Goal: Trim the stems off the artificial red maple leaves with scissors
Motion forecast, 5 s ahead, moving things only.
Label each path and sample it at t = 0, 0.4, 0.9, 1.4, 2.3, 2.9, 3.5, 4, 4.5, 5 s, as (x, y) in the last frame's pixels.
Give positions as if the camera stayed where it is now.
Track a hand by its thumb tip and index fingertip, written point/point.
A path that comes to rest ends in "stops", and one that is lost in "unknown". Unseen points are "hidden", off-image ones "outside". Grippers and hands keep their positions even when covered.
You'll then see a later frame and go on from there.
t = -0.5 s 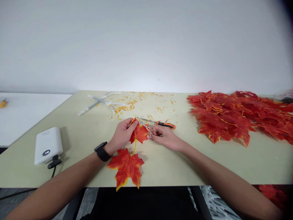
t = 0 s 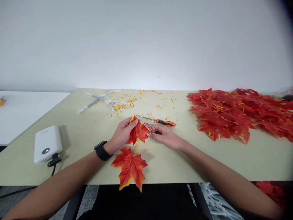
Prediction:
two-leaf artificial red maple sprig: (135, 148) (136, 149) (137, 149) (137, 149) (137, 149) (139, 149) (142, 148) (144, 143) (148, 152) (155, 130)
small metal scissors: (147, 127) (148, 128) (146, 128) (147, 129) (148, 130) (152, 121) (152, 120) (157, 118) (152, 124) (163, 113)
left hand: (140, 120)/(139, 124) (140, 121)/(138, 125) (141, 121)/(138, 125) (140, 121)/(138, 125) (140, 122)/(137, 126) (141, 121)/(137, 126) (141, 121)/(134, 126) (137, 123)/(140, 119) (145, 132)/(146, 123) (138, 120)/(138, 120)
right hand: (147, 133)/(157, 135) (147, 133)/(157, 136) (148, 134)/(157, 136) (147, 135)/(157, 136) (147, 134)/(157, 137) (150, 126)/(159, 131) (151, 126)/(158, 130) (153, 124)/(161, 127) (149, 130)/(157, 132) (159, 116)/(164, 123)

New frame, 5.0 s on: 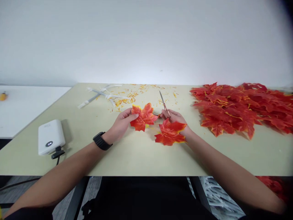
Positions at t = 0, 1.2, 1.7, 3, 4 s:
two-leaf artificial red maple sprig: (157, 125) (147, 134) (146, 139) (147, 142) (148, 143)
small metal scissors: (165, 107) (151, 122) (151, 122) (151, 124) (151, 125)
right hand: (161, 111)/(166, 118) (153, 125)/(162, 129) (152, 128)/(163, 129) (151, 129)/(161, 131) (151, 130)/(158, 133)

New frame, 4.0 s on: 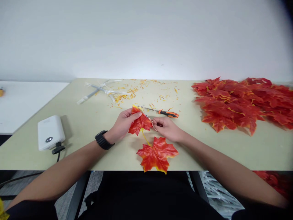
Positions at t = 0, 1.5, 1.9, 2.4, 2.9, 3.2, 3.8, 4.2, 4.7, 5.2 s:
two-leaf artificial red maple sprig: (148, 139) (145, 141) (143, 144) (143, 144) (143, 145) (144, 144) (144, 144) (144, 144) (144, 145) (147, 141)

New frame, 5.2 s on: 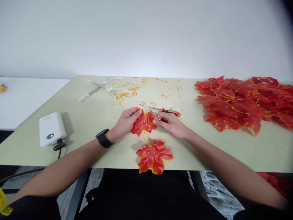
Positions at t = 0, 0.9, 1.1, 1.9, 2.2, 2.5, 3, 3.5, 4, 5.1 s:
two-leaf artificial red maple sprig: (149, 140) (147, 142) (147, 143) (150, 138) (151, 135) (149, 135) (153, 134) (153, 130) (151, 131) (152, 135)
small metal scissors: (154, 116) (152, 119) (152, 119) (157, 113) (154, 116) (156, 113) (162, 107) (163, 105) (161, 108) (154, 118)
left hand: (145, 110)/(143, 117) (145, 115)/(145, 119) (145, 115)/(145, 119) (145, 111)/(142, 117) (142, 108)/(141, 115) (140, 108)/(139, 114) (138, 104)/(141, 110) (147, 113)/(149, 113) (142, 108)/(142, 111) (147, 117)/(147, 120)
right hand: (153, 121)/(164, 124) (152, 125)/(162, 126) (152, 124)/(163, 126) (154, 119)/(164, 123) (153, 122)/(164, 124) (154, 118)/(164, 122) (157, 115)/(165, 117) (157, 113)/(165, 117) (156, 115)/(164, 118) (157, 124)/(167, 122)

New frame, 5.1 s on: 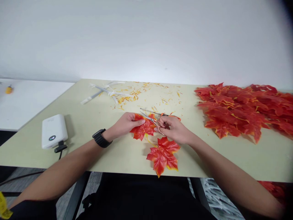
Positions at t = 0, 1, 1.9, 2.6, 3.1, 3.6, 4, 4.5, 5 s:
two-leaf artificial red maple sprig: (153, 139) (147, 145) (152, 141) (153, 144) (153, 142) (149, 137) (145, 138) (142, 142) (142, 142)
small metal scissors: (155, 122) (159, 121) (161, 113) (161, 113) (162, 113) (161, 115) (159, 118) (158, 121) (157, 121)
left hand: (148, 122)/(148, 124) (147, 123)/(145, 125) (153, 125)/(151, 115) (154, 122)/(150, 125) (153, 124)/(153, 123) (149, 115)/(146, 119) (145, 114)/(143, 118) (148, 117)/(148, 118) (148, 117)/(148, 118)
right hand: (158, 128)/(168, 127) (159, 127)/(168, 128) (154, 124)/(164, 124) (154, 122)/(164, 124) (156, 121)/(164, 123) (159, 120)/(169, 124) (160, 125)/(170, 127) (160, 128)/(170, 128) (159, 128)/(169, 128)

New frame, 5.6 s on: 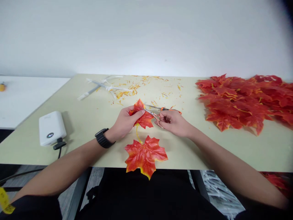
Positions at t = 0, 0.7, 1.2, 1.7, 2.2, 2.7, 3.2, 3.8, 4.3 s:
two-leaf artificial red maple sprig: (143, 136) (144, 134) (146, 133) (148, 133) stops
left hand: (146, 110)/(145, 112) (146, 110)/(145, 112) (145, 110)/(143, 112) (145, 110)/(142, 113) (144, 111)/(142, 112) (145, 110)/(142, 112) (144, 110)/(141, 113) (143, 107)/(140, 111) (142, 106)/(139, 113)
right hand: (156, 122)/(168, 122) (156, 122)/(165, 123) (156, 122)/(163, 123) (156, 123)/(163, 123) (157, 123)/(164, 124) (156, 123)/(164, 124) (156, 123)/(162, 125) stops

